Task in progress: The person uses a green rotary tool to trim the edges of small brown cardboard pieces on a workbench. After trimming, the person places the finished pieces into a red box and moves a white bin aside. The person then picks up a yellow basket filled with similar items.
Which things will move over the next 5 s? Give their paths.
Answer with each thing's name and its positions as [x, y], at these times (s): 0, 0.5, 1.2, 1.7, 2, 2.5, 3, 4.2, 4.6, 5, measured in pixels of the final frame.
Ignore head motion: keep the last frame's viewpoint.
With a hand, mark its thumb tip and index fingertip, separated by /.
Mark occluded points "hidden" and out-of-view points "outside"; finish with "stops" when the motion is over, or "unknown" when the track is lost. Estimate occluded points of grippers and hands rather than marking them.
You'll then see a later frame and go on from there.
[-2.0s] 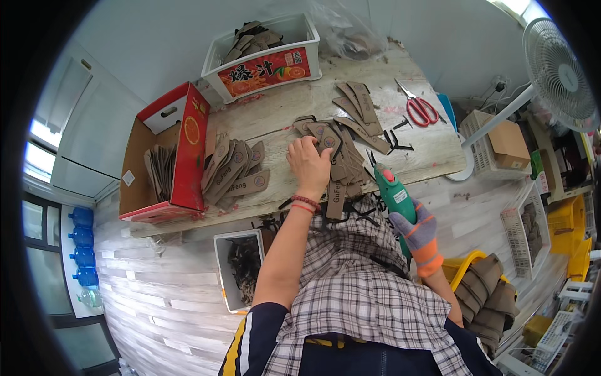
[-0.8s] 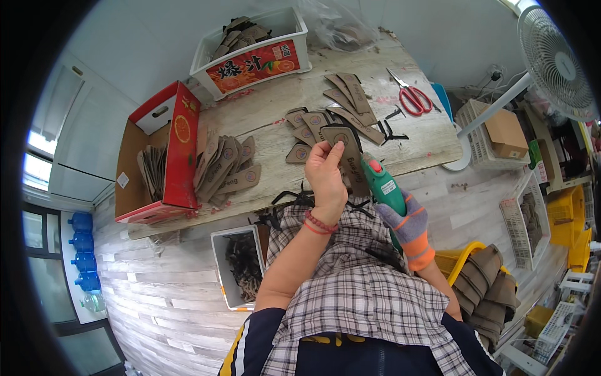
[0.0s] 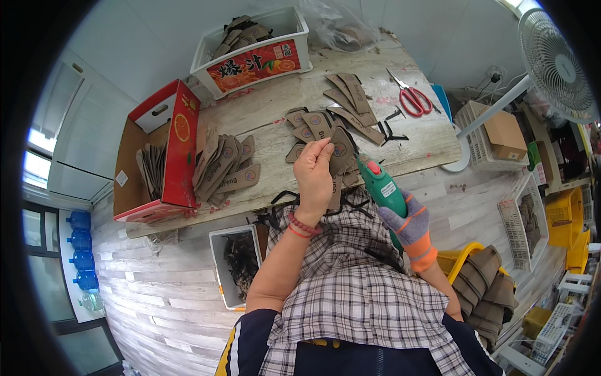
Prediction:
green electric cutter: [385, 190] [389, 186] [378, 195] [370, 198] [374, 198] [372, 200] [383, 194] [380, 183] [385, 183] [380, 186]
brown cardboard piece: [340, 157] [346, 164] [320, 164] [307, 165] [314, 169] [311, 173] hidden [210, 153] stops
brown cardboard piece: [317, 126] [317, 126] [317, 126] [317, 126] [317, 126] [317, 126] [317, 126] [343, 152] [349, 164] [335, 154]
left hand: [330, 146]/[332, 142] [339, 156]/[342, 153] [312, 148]/[308, 150] [306, 151]/[303, 151] [315, 154]/[310, 156] [314, 159]/[310, 160] [230, 130]/[223, 127] [333, 138]/[327, 139] [339, 149]/[337, 148] [323, 146]/[324, 138]
right hand: [378, 211]/[387, 192] [382, 208]/[390, 189] [376, 218]/[385, 193] [366, 225]/[375, 199] [369, 224]/[380, 197] [369, 226]/[378, 200] [379, 215]/[386, 195] [374, 202]/[384, 187] [376, 201]/[386, 185] [374, 208]/[384, 190]

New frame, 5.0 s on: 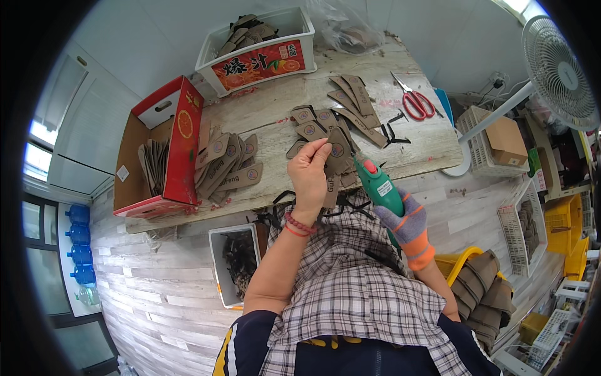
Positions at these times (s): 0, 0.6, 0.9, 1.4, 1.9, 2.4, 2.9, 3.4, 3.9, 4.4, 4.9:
brown cardboard piece: [338, 155] [331, 175] [208, 141] [209, 147] hidden hidden hidden hidden hidden hidden hidden
brown cardboard piece: [312, 132] [312, 132] [312, 132] [315, 132] [322, 145] [345, 155] [350, 168] [341, 156] [284, 164] hidden hidden
brown cardboard piece: [295, 150] [295, 150] [295, 150] [295, 150] [295, 150] [295, 150] [295, 150] [295, 150] [295, 150] [295, 150] [309, 148]
left hand: [326, 146]/[327, 139] [326, 164]/[327, 160] [208, 137]/[199, 130] [312, 130]/[299, 127] [314, 127]/[314, 123] [332, 140]/[330, 140] [342, 152]/[343, 149] [335, 149]/[337, 144] [285, 146]/[287, 139] [296, 143]/[283, 134] [296, 138]/[293, 130]

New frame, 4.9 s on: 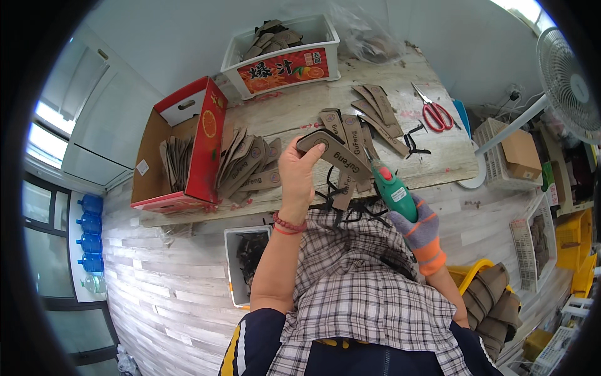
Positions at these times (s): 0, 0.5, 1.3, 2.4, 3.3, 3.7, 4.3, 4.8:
brown cardboard piece: [338, 155] [356, 168] [355, 178] [347, 173] hidden hidden hidden hidden
brown cardboard piece: [332, 121] [332, 121] [332, 121] [332, 121] [334, 126] [335, 145] [365, 161] [364, 169]
left hand: [320, 145]/[318, 137] [342, 147]/[342, 145] [352, 160]/[356, 157] [346, 165]/[344, 159] [332, 122]/[322, 119] [323, 125]/[325, 124] [352, 146]/[352, 147] [357, 152]/[358, 149]
right hand: [389, 215]/[402, 194] [386, 222]/[400, 201] [390, 220]/[400, 204] [393, 220]/[402, 200] [396, 222]/[405, 207] [384, 210]/[396, 193] [389, 213]/[401, 198] [394, 214]/[403, 197]

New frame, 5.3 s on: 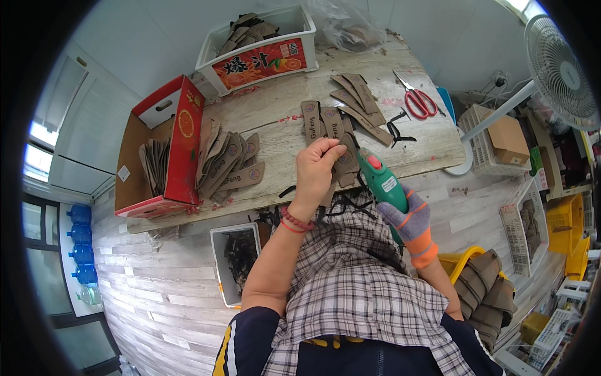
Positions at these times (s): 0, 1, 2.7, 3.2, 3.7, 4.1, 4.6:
brown cardboard piece: [346, 157] [333, 166] hidden hidden hidden hidden hidden
brown cardboard piece: [312, 120] [312, 120] [339, 146] [349, 163] [340, 151] [347, 161] [210, 134]
left hand: [341, 146]/[345, 146] [337, 155]/[330, 158] [326, 130]/[324, 129] [342, 146]/[342, 145] [332, 142]/[335, 138] [342, 152]/[347, 153] [215, 130]/[208, 121]
right hand: [379, 206]/[388, 188] [381, 213]/[388, 190] [372, 201]/[382, 185] [376, 199]/[386, 182] [379, 206]/[387, 189] [381, 204]/[389, 186] [391, 203]/[398, 188]

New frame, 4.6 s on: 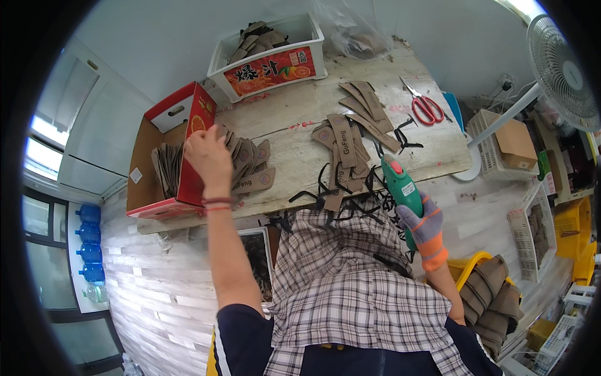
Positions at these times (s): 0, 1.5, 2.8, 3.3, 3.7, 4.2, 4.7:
green electric cutter: [403, 188] [391, 185] [395, 182] [399, 188] [385, 196] stops
brown cardboard piece: [344, 140] [359, 158] [345, 169] hidden hidden hidden hidden
brown cardboard piece: hidden hidden hidden [331, 163] [328, 166] [350, 170] [357, 180]
left hand: [228, 135]/[222, 127] [347, 145]/[345, 144] [328, 156]/[332, 150] [296, 142]/[287, 144] [318, 151]/[315, 156] [336, 154]/[333, 150] [347, 164]/[346, 162]
right hand: [398, 208]/[405, 194] [385, 203]/[394, 192] [391, 204]/[399, 188] [395, 209]/[402, 196] [380, 215]/[392, 198] [379, 218]/[391, 200] [383, 214]/[394, 199]

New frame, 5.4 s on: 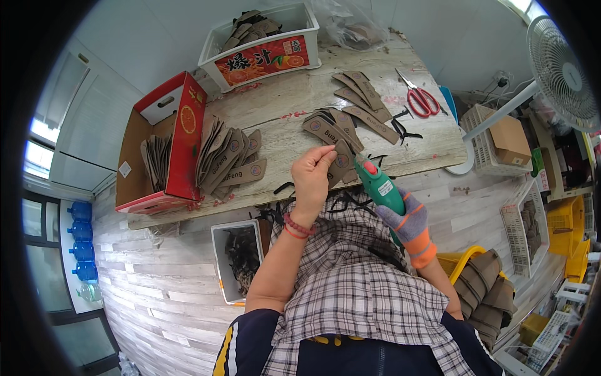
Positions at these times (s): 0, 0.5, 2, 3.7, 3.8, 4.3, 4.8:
green electric cutter: [381, 187] [386, 185] [382, 182] [392, 184] [390, 184] [394, 183] [379, 182]
brown cardboard piece: [340, 163] [295, 156] hidden hidden hidden hidden hidden
brown cardboard piece: [326, 133] [326, 133] [342, 147] [230, 131] [216, 128] [211, 135] [211, 135]
left hand: [333, 154]/[334, 150] [287, 145]/[287, 143] [330, 133]/[330, 132] [231, 124]/[232, 120] [218, 118]/[213, 113] [325, 123]/[309, 118] [318, 127]/[320, 126]
right hand: [376, 210]/[386, 192] [381, 207]/[389, 190] [374, 203]/[387, 184] [386, 205]/[393, 189] [387, 205]/[393, 189] [390, 202]/[397, 188] [373, 202]/[384, 185]

